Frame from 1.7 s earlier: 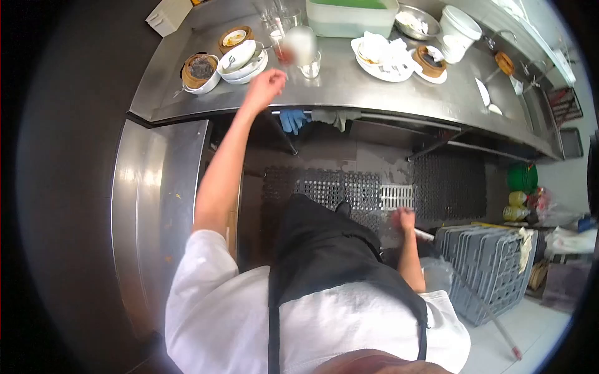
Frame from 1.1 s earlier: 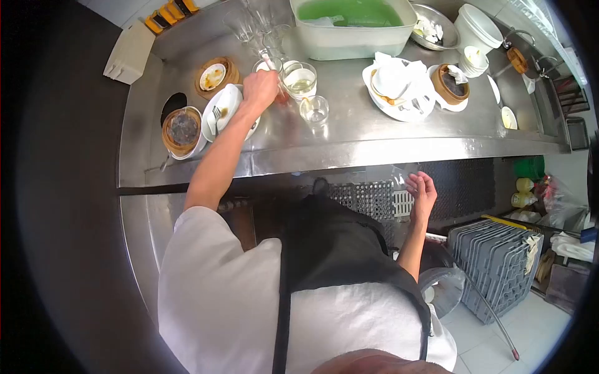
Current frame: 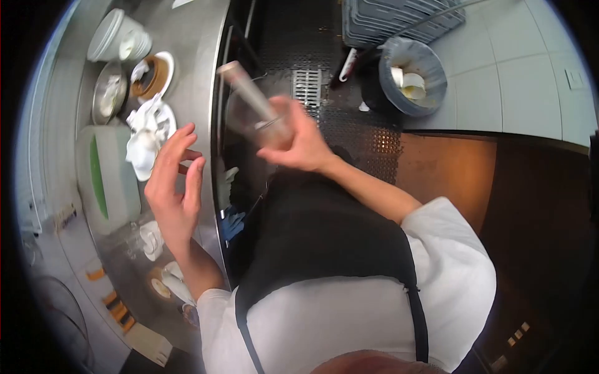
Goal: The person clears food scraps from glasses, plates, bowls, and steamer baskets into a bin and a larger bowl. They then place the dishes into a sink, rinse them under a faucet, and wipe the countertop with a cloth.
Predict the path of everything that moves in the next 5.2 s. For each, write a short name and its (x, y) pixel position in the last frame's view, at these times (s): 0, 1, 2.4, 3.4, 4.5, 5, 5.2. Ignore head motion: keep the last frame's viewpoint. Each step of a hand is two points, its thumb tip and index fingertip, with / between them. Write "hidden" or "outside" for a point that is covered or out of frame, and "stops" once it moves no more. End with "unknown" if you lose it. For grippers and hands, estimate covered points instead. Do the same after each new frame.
tall glass with red residue: (262, 117) (419, 77) (135, 201) (121, 282) hidden hidden hidden
glass with pale yellow drink: (150, 238) hidden (134, 249) (136, 298) (136, 285) stops
small clear glass: hidden hidden (154, 244) (138, 287) (134, 294) (137, 286) (136, 281)
long folded white napkin: (153, 240) (153, 240) (153, 240) (153, 240) (153, 240) (147, 289) (148, 304)
left hand: (198, 158)/(193, 136) (276, 179)/(269, 174) (141, 253)/(141, 249) (132, 294)/(131, 293) (138, 300)/(139, 297) (153, 290)/(152, 288) (152, 302)/(153, 299)
right hand: (265, 153)/(277, 99) (430, 70)/(426, 69) (146, 207)/(135, 180) (133, 286)/(122, 272) (131, 300)/(128, 296) (135, 299)/(132, 293) (134, 295)/(130, 291)

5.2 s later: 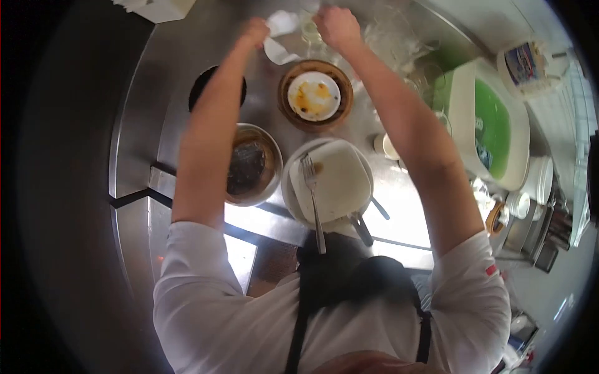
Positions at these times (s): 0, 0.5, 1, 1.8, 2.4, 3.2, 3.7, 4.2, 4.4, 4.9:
small clear glass: (329, 34) (340, 41) (340, 41) (340, 41) hidden hidden hidden hidden hidden hidden
long folded white napkin: (280, 36) (329, 46) (373, 96) (423, 172) (455, 288) (511, 262) (534, 209) hidden hidden hidden
small white cup: (385, 145) (385, 145) (389, 135) (403, 132) stops
small white cup with dark residue: hidden (440, 189) (415, 169) (410, 144) (403, 143) stops
bamboo steamer basket: (495, 219) (495, 219) (495, 219) (495, 219) (495, 219) (495, 219) (495, 218) (544, 226) (551, 190) (542, 215)
dark steamer liner: hidden hidden hidden (497, 221) (497, 221) (497, 221) (498, 220) (543, 225) hidden hidden
small crumpled white napkin: (504, 215) (504, 215) (504, 215) (504, 215) (504, 215) (530, 188) hidden hidden hidden hidden
left hand: (265, 29)/(267, 30) (321, 30)/(319, 27) (390, 159)/(387, 149) (429, 160)/(438, 155) (482, 272)/(488, 266) (533, 197)/(539, 188) (494, 242)/(499, 237) (506, 254)/(507, 249) (488, 240)/(481, 237) (485, 245)/(480, 240)
right hand: (314, 18)/(322, 11) (465, 142)/(458, 133) (411, 181)/(412, 177) (414, 188)/(419, 173) (459, 286)/(461, 282) (509, 264)/(513, 260) (525, 226)/(527, 218) (545, 245)/(546, 238) (550, 204)/(556, 205) (547, 224)/(546, 221)

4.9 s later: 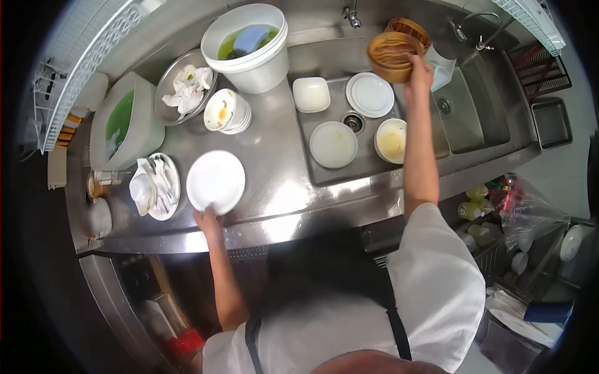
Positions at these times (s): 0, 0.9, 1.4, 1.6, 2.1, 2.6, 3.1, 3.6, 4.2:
bamboo steamer basket: (394, 56) (402, 41) stops
round white plate: (216, 182) (340, 127) (373, 101) (372, 96) (364, 96) stops
small round white bowl: (142, 191) (142, 191) (142, 191) (142, 191) (141, 188) (118, 195) (151, 206) (227, 190) (237, 182)
left hand: (209, 205)/(201, 202) (308, 135)/(304, 127) (196, 220)/(196, 211) (169, 233)/(167, 226) (146, 183)/(130, 183) (115, 189)/(115, 185) (142, 218)/(135, 197) (146, 184)/(146, 173) (145, 181)/(143, 172)
right hand: (411, 55)/(412, 55) (360, 114)/(357, 116) (373, 110)/(377, 110) (366, 111)/(376, 108) (384, 103)/(383, 104) (273, 145)/(277, 138) (158, 207)/(159, 205) (226, 199)/(230, 190) (235, 194)/(244, 185)

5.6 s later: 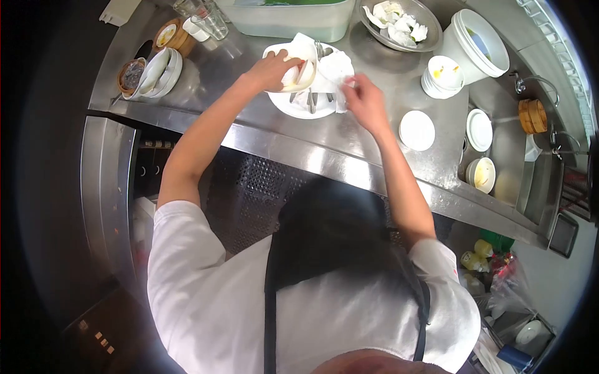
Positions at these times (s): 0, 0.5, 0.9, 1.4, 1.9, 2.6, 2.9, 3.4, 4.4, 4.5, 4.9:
stack of small white sauce dishes: (292, 75) (297, 67) (303, 58) (325, 62) (439, 122) (506, 100) (517, 97) (514, 113) (512, 136) stops
small dish with brown sauce: hidden hidden (280, 76) (282, 77) (280, 62) (439, 118) (469, 129) (471, 147) (511, 133) stops
left hand: (282, 84)/(300, 61) (287, 75)/(294, 60) (282, 52)/(290, 43) (305, 55)/(305, 47) (289, 73)/(281, 58) (454, 132)/(449, 109) (480, 141)/(478, 121) (483, 159)/(480, 139) (518, 138)/(513, 129) stops
right hand: (348, 88)/(353, 86) (316, 65)/(320, 55) (320, 62)/(325, 56) (330, 60)/(327, 58) (445, 119)/(438, 116) (525, 90)/(528, 89) (525, 96)/(527, 94) (517, 114)/(514, 113) (520, 133)/(515, 128) stops

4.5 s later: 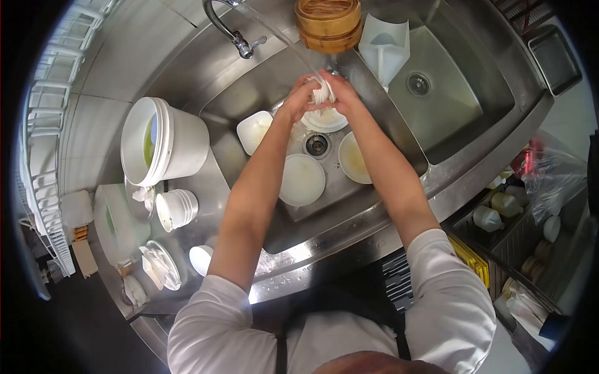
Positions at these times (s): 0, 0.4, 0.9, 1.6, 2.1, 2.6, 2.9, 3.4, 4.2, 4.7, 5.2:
small round white bowl: (200, 259) (200, 259) (200, 259) (200, 259) (196, 254) (157, 208) stops
stack of small white sauce dishes: (323, 93) (326, 93) (329, 97) (318, 112) (138, 140) hidden hidden hidden hidden hidden hidden
square white bowl: (153, 270) (153, 270) (153, 270) (153, 270) (153, 270) (153, 270) (153, 270) (153, 271) (134, 199) (117, 209) (211, 256)
left hand: (321, 85)/(317, 77) (324, 85)/(318, 78) (338, 87)/(325, 81) (255, 233)/(256, 222) (195, 263)/(197, 261) (160, 222)/(159, 219) (159, 219)/(162, 218) (158, 283)/(160, 283) (160, 267)/(152, 262) (146, 269)/(143, 264) (153, 261)/(148, 257)
right hand: (325, 74)/(320, 76) (328, 75)/(323, 77) (336, 84)/(330, 84) (316, 110)/(319, 97) (136, 135)/(128, 131) (161, 159)/(166, 156) (105, 204)/(106, 199) (153, 268)/(154, 258) (128, 198)/(123, 192) (121, 219)/(121, 211) (218, 262)/(222, 251)

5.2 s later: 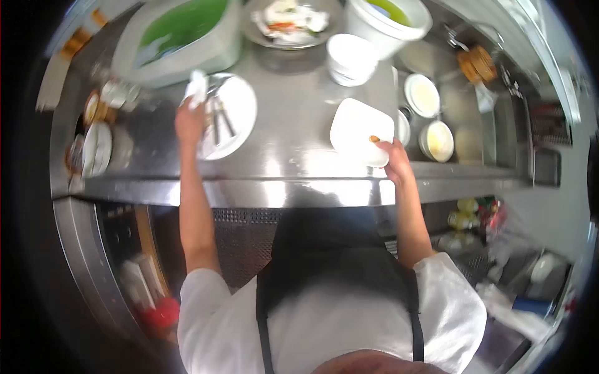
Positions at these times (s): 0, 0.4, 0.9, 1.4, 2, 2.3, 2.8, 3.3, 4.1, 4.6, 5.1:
square white bowl: (362, 133) (459, 107) (402, 84) stops
twisted white paper napkin: (197, 89) (187, 97) (172, 111) (371, 133) (429, 130) (418, 136) (417, 117) (424, 128) (431, 143) (448, 154) (431, 158)
slim metal utensil: hidden hidden hidden (380, 148) (448, 105) (454, 106) (442, 146) (439, 121) (444, 119) (441, 132) (453, 111)
left hand: (201, 105)/(191, 97) (191, 113)/(188, 107) (190, 116)/(180, 116) (383, 143)/(380, 136) (438, 128)/(433, 125) (428, 134)/(423, 130) (429, 117)/(423, 112) (433, 122)/(428, 122) (446, 129)/(441, 138) (458, 141)/(450, 149) (442, 145)/(438, 150)
right hand: (380, 141)/(376, 135) (459, 117)/(457, 116) (412, 90)/(410, 91) (408, 93)/(404, 94) (457, 87)/(454, 85) (459, 90)/(458, 86) (431, 127)/(425, 117) (444, 111)/(441, 107) (444, 106)/(439, 109) (456, 106)/(454, 106) (462, 87)/(460, 86)

